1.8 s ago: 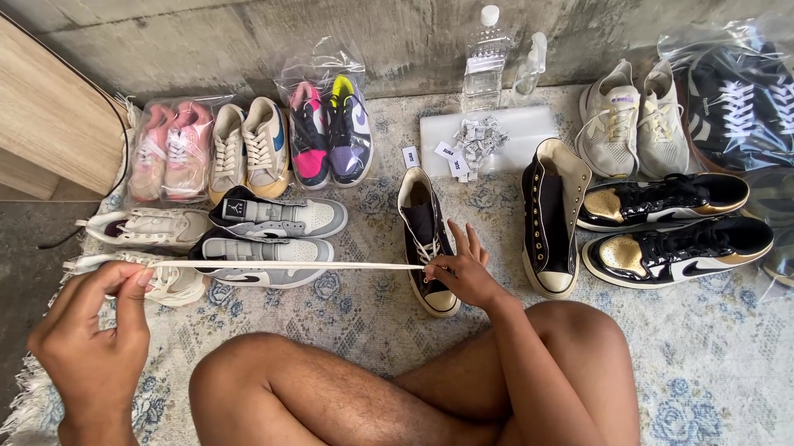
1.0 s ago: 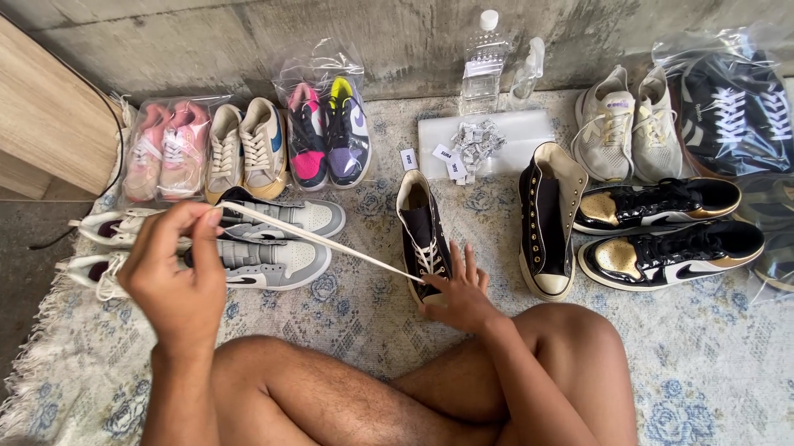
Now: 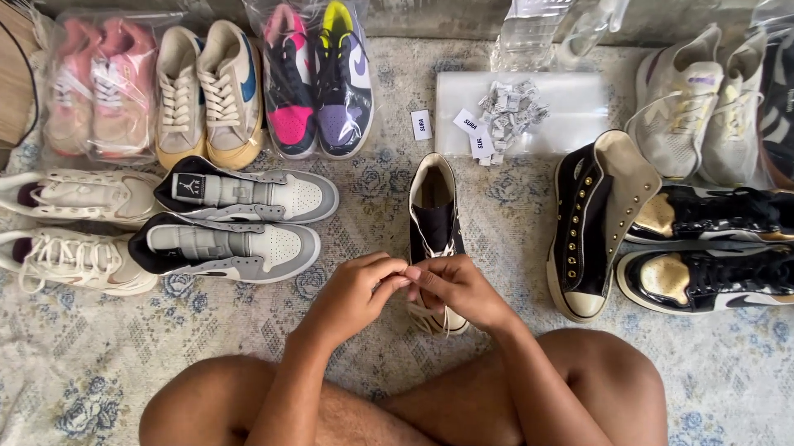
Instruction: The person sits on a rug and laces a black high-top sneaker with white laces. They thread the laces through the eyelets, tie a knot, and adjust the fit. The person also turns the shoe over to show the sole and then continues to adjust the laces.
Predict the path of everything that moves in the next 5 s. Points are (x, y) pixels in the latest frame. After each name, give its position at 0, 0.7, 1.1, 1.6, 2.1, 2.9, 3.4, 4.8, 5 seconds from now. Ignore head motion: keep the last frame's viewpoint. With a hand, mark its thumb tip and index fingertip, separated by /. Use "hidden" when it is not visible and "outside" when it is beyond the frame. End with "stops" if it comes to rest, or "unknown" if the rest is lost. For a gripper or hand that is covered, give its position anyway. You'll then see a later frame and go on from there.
white shoelace: (428, 275) (412, 271) (411, 265) (411, 266) (414, 274) (426, 299) (443, 310) (433, 306) (427, 301)
left hand: (401, 280)/(411, 275) (398, 265)/(397, 268) (396, 263)/(404, 253) (395, 258)/(405, 257) (400, 267)/(407, 261) (410, 291)/(417, 287) (430, 332)/(430, 317) (409, 300)/(412, 288) (405, 289)/(413, 279)
right hand: (414, 270)/(408, 296) (419, 271)/(415, 280) (426, 264)/(421, 275) (422, 265)/(419, 277) (421, 267)/(417, 279) (427, 291)/(424, 294) (439, 320)/(432, 325) (426, 293)/(418, 299) (422, 289)/(411, 295)

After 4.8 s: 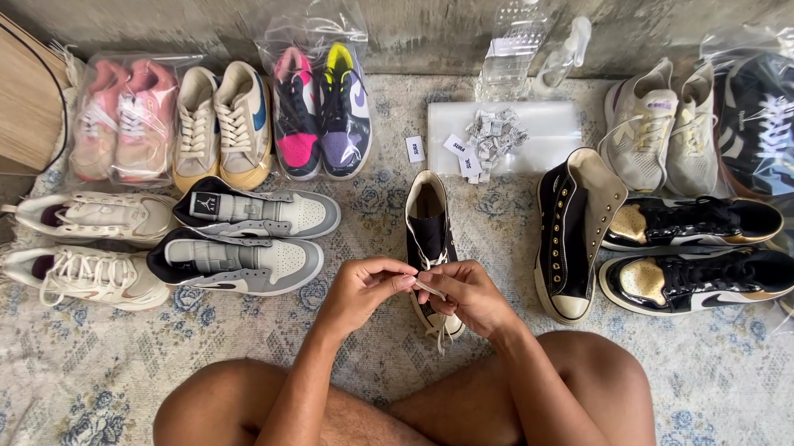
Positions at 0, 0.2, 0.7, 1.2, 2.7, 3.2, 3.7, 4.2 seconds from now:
left hand: (409, 283)/(411, 273) (406, 274)/(412, 265) (402, 262)/(410, 253) (406, 264)/(414, 256) (408, 283)/(414, 281) (404, 273)/(408, 268) (397, 254)/(406, 260) (407, 257)/(414, 246)
right hand: (424, 279)/(417, 285) (420, 276)/(411, 282) (420, 268)/(419, 271) (423, 267)/(421, 267) (423, 291)/(420, 278) (420, 276)/(414, 272) (417, 270)/(413, 267) (432, 253)/(428, 249)

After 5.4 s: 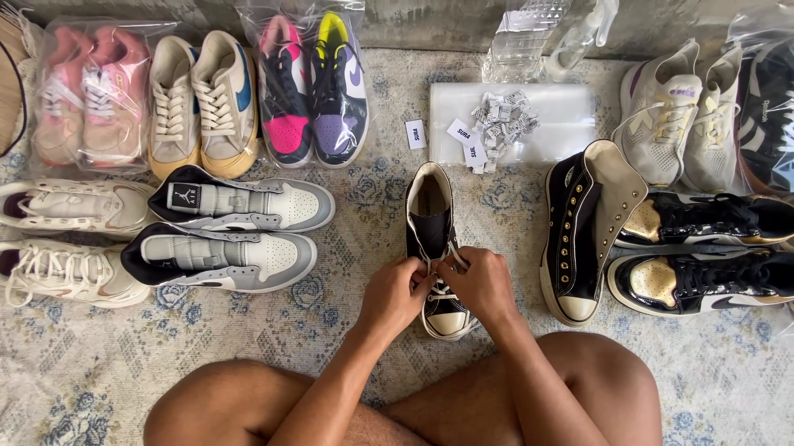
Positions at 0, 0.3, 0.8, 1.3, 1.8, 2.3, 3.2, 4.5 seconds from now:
black high-top sneaker: (434, 249) (436, 251) (440, 248) (448, 257) (451, 266) (451, 266) (451, 266) (445, 252)
white shoelace: (438, 280) (441, 277) (446, 280) (451, 294) (451, 301) (443, 284) (442, 280) (449, 277)
left hand: (434, 282)/(426, 279) (434, 285)/(433, 286) (439, 293)/(439, 296) (432, 298)/(431, 300) (408, 286)/(411, 300) (299, 273)/(310, 289) (386, 316)/(371, 324) (440, 291)/(443, 291)
right hand: (441, 269)/(450, 271) (438, 269)/(445, 275) (451, 264)/(452, 267) (453, 286)/(460, 268) (505, 286)/(526, 251) (517, 285)/(500, 275) (491, 334)/(493, 347) (456, 284)/(462, 291)

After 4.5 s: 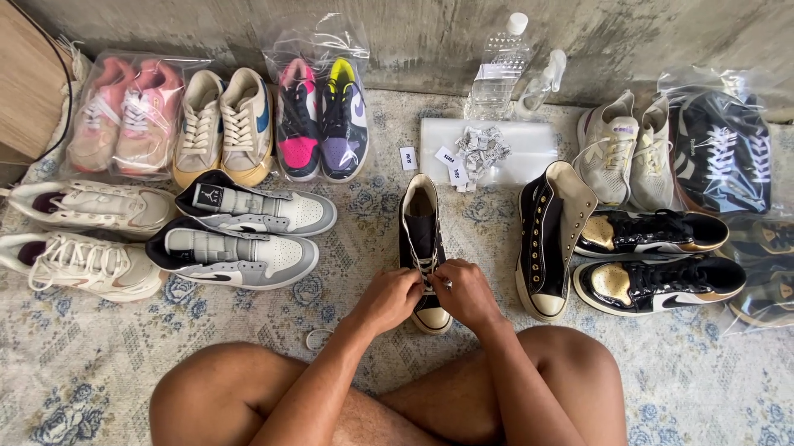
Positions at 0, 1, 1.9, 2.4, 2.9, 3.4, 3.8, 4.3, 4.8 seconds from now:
white shoelace: (427, 275) (432, 288) (432, 283) (430, 278) (455, 279) (435, 285) (418, 285) (405, 284) (416, 278)
left hand: (419, 288)/(421, 289) (438, 339)/(436, 334) (405, 295)/(409, 275) (431, 303)/(438, 270) (435, 296)/(438, 278) (437, 308)/(437, 279) (432, 316)/(427, 286) (433, 335)/(426, 284) (408, 295)/(397, 300)
right hand: (432, 279)/(438, 285) (440, 308)/(439, 315) (430, 306)/(436, 319) (440, 295)/(435, 300) (491, 254)/(491, 285) (475, 224)/(464, 257) (359, 233)/(353, 257) (422, 266)/(432, 266) (424, 283)/(431, 284)

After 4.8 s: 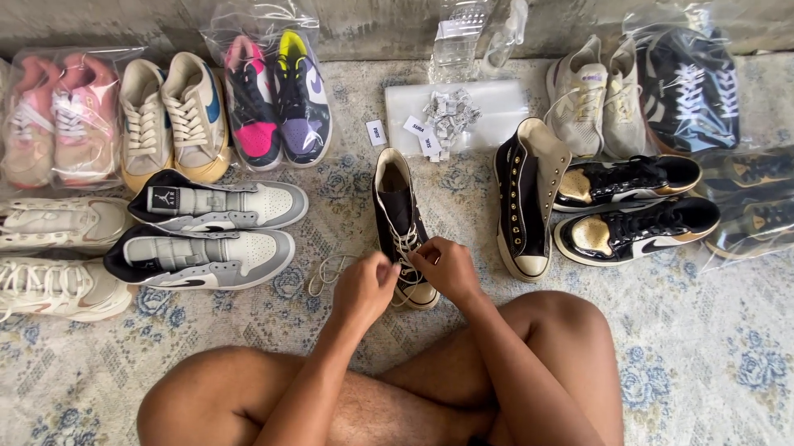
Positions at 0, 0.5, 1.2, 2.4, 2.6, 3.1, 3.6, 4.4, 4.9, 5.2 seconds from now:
white shoelace: (404, 253) (406, 255) (417, 238) (388, 271) (395, 256) (400, 249) (402, 248) (405, 241) (404, 242) (397, 238)
left hand: (399, 270)/(387, 277) (387, 259)/(384, 263) (323, 257)/(326, 257) (408, 252)/(411, 233) (409, 240)/(420, 232) (387, 242)/(391, 236) (390, 244)/(393, 229) (357, 219)/(368, 232) (354, 236)/(349, 245) (408, 244)/(413, 253)
right hand: (413, 257)/(420, 256) (430, 267)/(434, 265) (507, 222)/(512, 241) (373, 325)/(363, 318) (431, 237)/(411, 216) (416, 249)/(408, 241) (418, 269)/(419, 269) (428, 266)/(430, 265) (429, 254)/(424, 259) (415, 253)/(407, 255)

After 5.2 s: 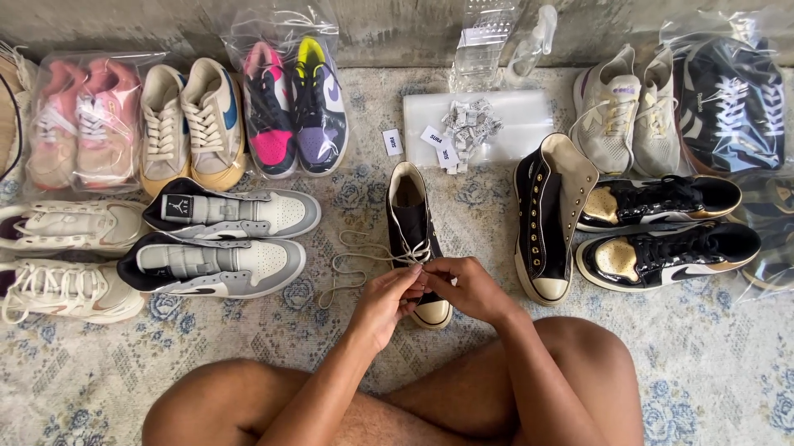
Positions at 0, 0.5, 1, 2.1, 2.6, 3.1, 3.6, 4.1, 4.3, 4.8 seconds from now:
white shoelace: (407, 260) (407, 267) (408, 268) (408, 270) (409, 267) (411, 266) (417, 271) stops
left hand: (419, 267)/(423, 275) (380, 249)/(382, 250) (367, 240)/(369, 242) (352, 233)/(355, 235) (340, 231)/(344, 232) (341, 224)/(345, 223) (400, 268)/(396, 255) (407, 270)/(404, 272) (407, 272)/(406, 277) (401, 296)/(402, 301)
right hand: (425, 278)/(417, 279) (428, 290)/(420, 282) (432, 286)/(430, 288) (451, 294)/(447, 295) (456, 301)/(456, 297) (459, 307)/(470, 305) (458, 268)/(476, 283) (425, 272)/(427, 269) (418, 286)/(421, 285) (441, 284)/(451, 266)

